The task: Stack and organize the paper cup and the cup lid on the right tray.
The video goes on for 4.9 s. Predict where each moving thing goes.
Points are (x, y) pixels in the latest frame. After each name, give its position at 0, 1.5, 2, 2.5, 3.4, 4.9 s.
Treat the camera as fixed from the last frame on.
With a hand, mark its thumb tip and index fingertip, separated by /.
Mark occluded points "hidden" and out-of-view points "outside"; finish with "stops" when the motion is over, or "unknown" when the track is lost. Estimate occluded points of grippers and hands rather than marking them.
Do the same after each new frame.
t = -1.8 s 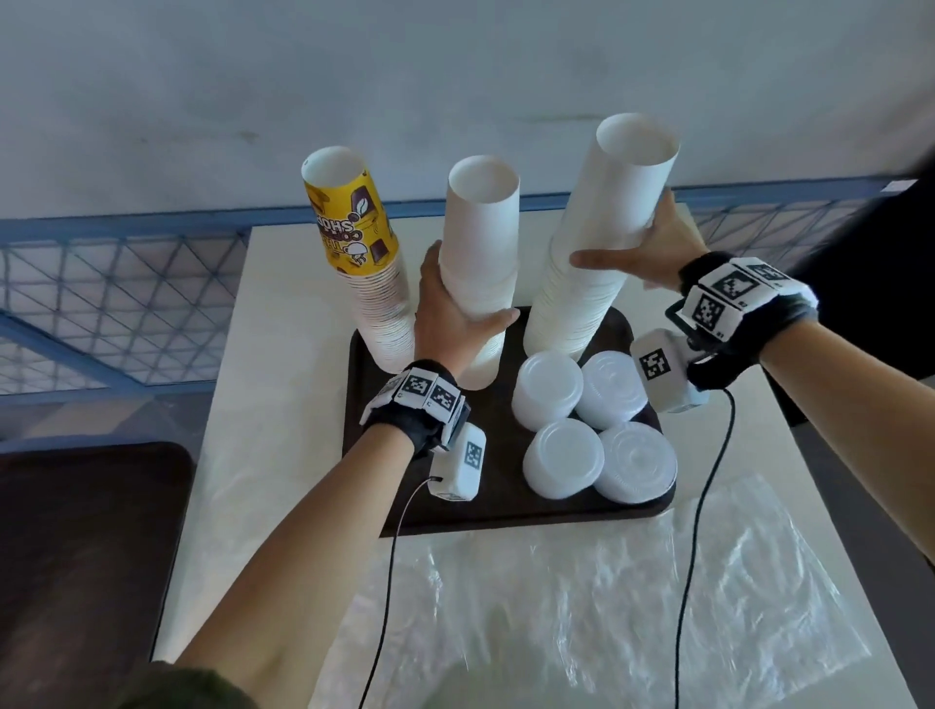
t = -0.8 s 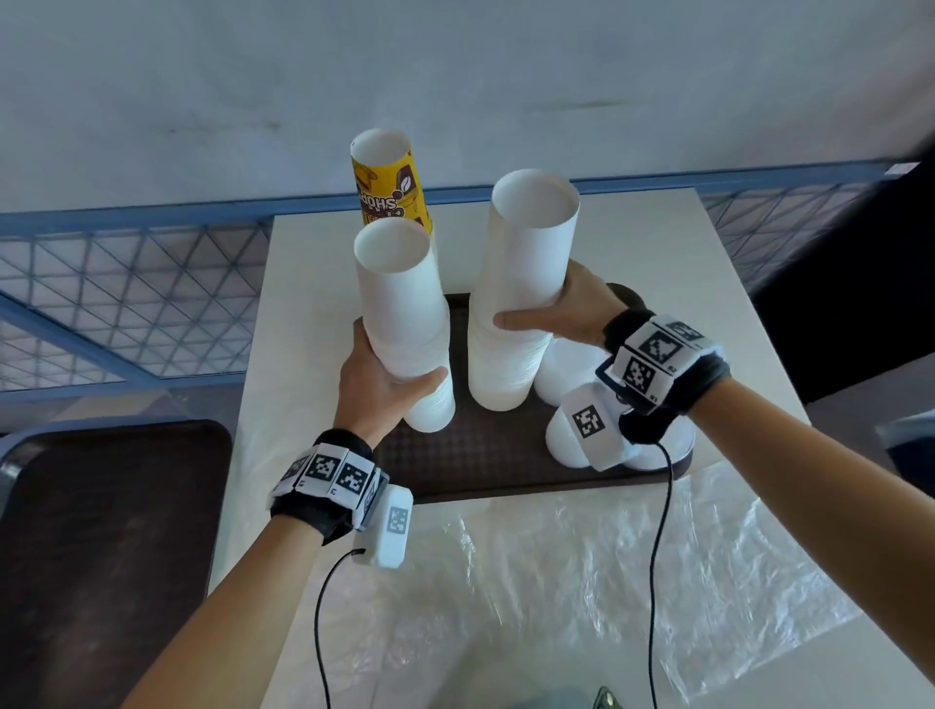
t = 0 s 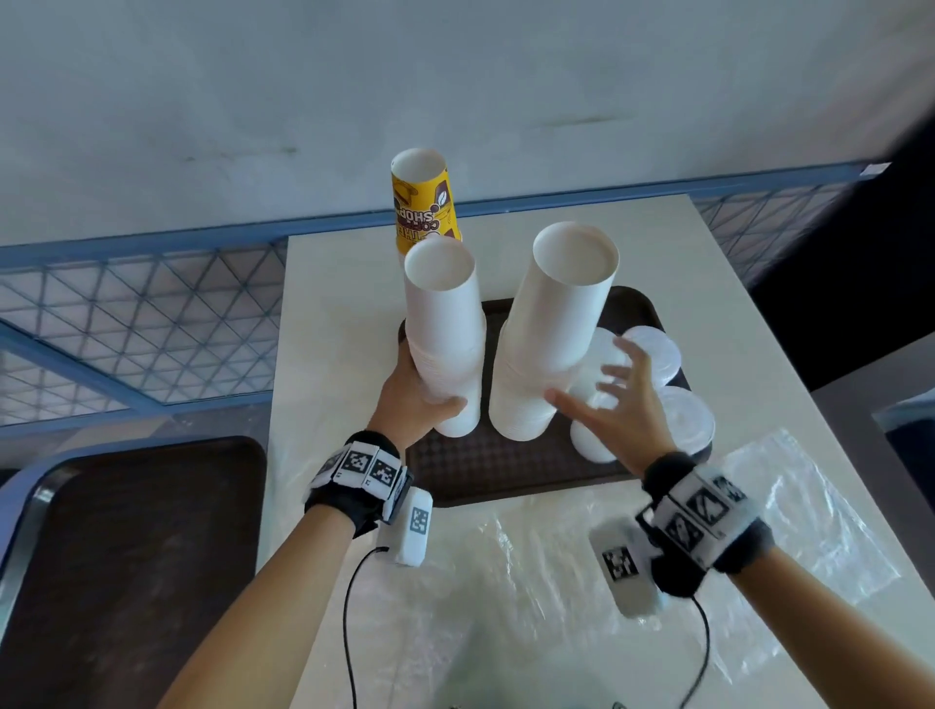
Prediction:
cup stack with yellow printed top cup: (425, 212) (405, 238) (408, 249) (382, 258) (415, 234) (259, 194)
narrow white paper cup stack: (446, 333) (450, 312) (430, 295) stops
left hand: (466, 400)/(426, 334) (444, 281)/(423, 247) (444, 299)/(418, 257) (424, 309)/(396, 261) (443, 293)/(429, 241) (246, 335)/(264, 330)
right hand: (547, 397)/(609, 339) (415, 345)/(479, 285) (356, 233)/(387, 106) (331, 127)/(343, 113) (428, 178)/(420, 161) (188, 89)/(226, 18)

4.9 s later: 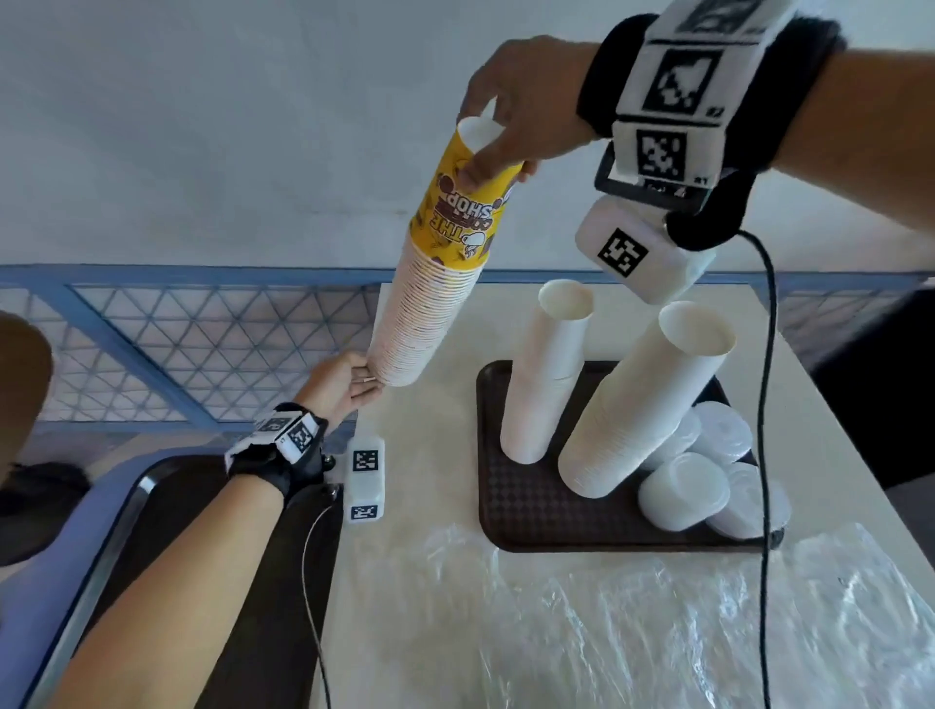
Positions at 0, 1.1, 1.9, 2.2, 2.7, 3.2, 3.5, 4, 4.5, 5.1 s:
cup stack with yellow printed top cup: (443, 256) (550, 455) (546, 445) (543, 443) (546, 454) (552, 455) (552, 455) (559, 459) (555, 456) (546, 449)
narrow white paper cup stack: (545, 373) (545, 373) (545, 373) (545, 373) (545, 373) (545, 373) (545, 373) (547, 361) (543, 369) (544, 352)
wide white paper cup stack: (643, 402) (643, 402) (645, 399) (645, 408) (648, 425) (651, 426) (658, 421) stops
left hand: (368, 366)/(384, 363) (555, 517)/(518, 454) (572, 506)/(527, 446) (571, 507)/(521, 448) (575, 520)/(523, 461) (498, 492)/(487, 443) (522, 427)/(505, 366) (548, 431)/(531, 385) (508, 454)/(521, 392) (492, 493)/(487, 432)
right hand: (444, 183)/(463, 135) (553, 441)/(548, 353) (602, 446)/(662, 385) (604, 454)/(658, 402) (607, 471)/(658, 413) (607, 475)/(659, 414) (599, 560)/(629, 523) (524, 528)/(555, 491) (518, 521)/(549, 490) (549, 537)/(574, 524)

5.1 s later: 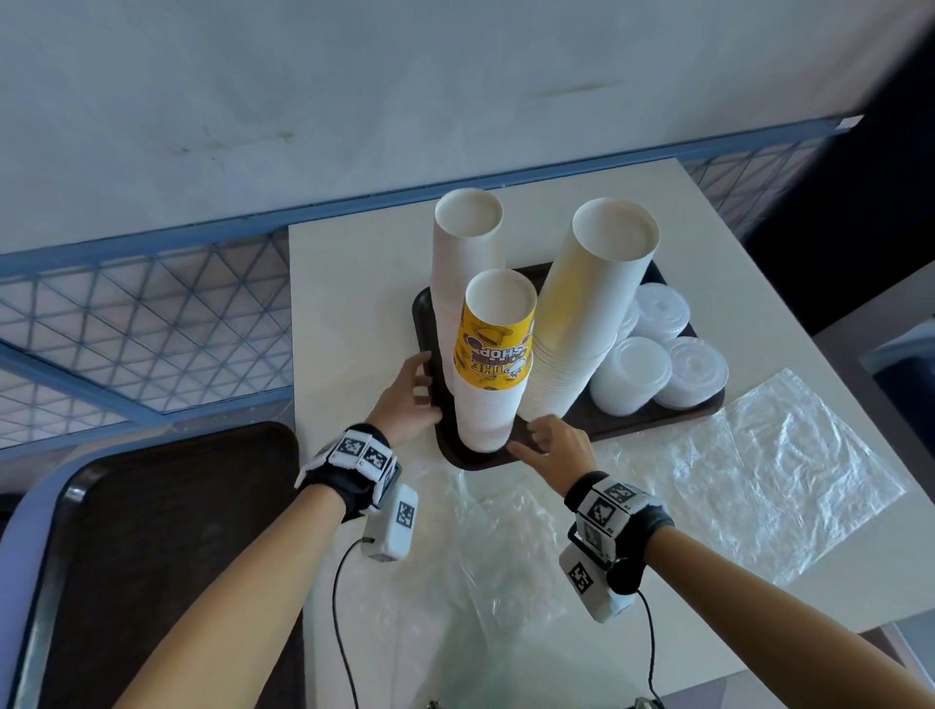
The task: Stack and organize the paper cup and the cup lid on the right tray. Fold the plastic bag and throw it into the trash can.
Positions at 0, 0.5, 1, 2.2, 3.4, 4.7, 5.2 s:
clear plastic bag: (650, 497) (650, 497) (650, 497) (792, 489) (784, 483) (618, 554) (622, 532)
left hand: (445, 418)/(430, 359) (524, 425)/(460, 382) (523, 442)/(445, 403) (831, 531)/(823, 530) (800, 481)/(783, 489) (569, 536)/(559, 535) (622, 580)/(614, 570)
right hand: (508, 446)/(531, 428) (538, 389)/(590, 327) (549, 404)/(600, 335) (898, 506)/(843, 530) (847, 505)/(806, 487) (715, 606)/(690, 565) (641, 523)/(589, 559)

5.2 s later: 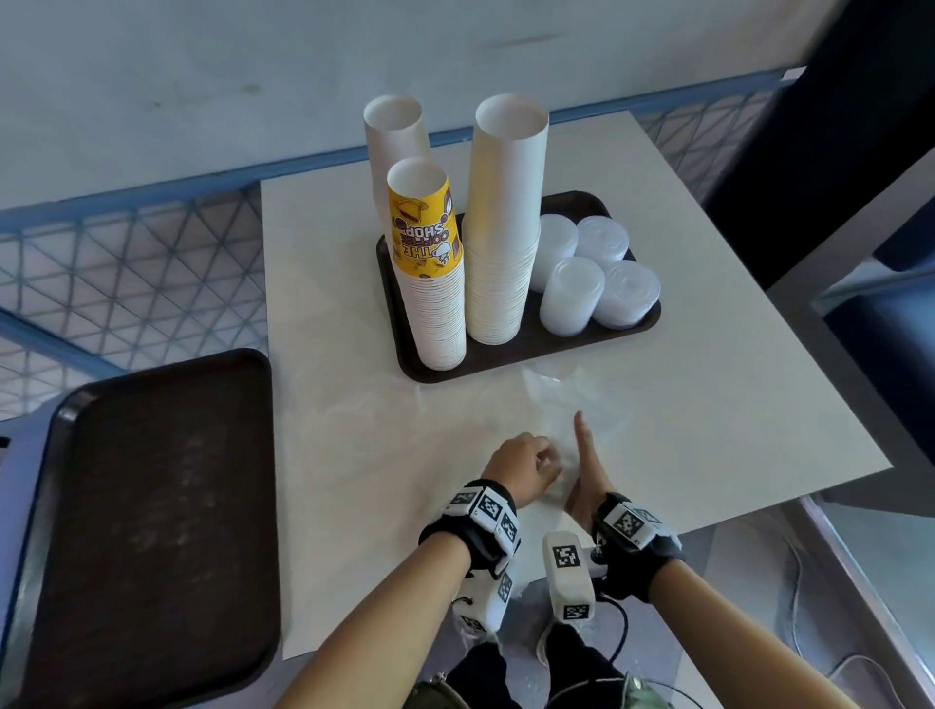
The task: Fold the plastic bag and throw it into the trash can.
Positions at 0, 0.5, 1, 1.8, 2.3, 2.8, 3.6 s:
clear plastic bag: (562, 431) (501, 458) (500, 450) (450, 445) (414, 468) (395, 691) outside
left hand: (556, 461)/(551, 457) (386, 446)/(369, 403) (439, 482)/(436, 482) (383, 496)/(372, 483) (441, 562)/(419, 510) (388, 664)/(355, 652) outside
right hand: (570, 408)/(531, 451) (558, 468)/(544, 449) (540, 471)/(531, 457) (496, 461)/(487, 436) (472, 461)/(452, 442) (397, 663)/(387, 643) outside

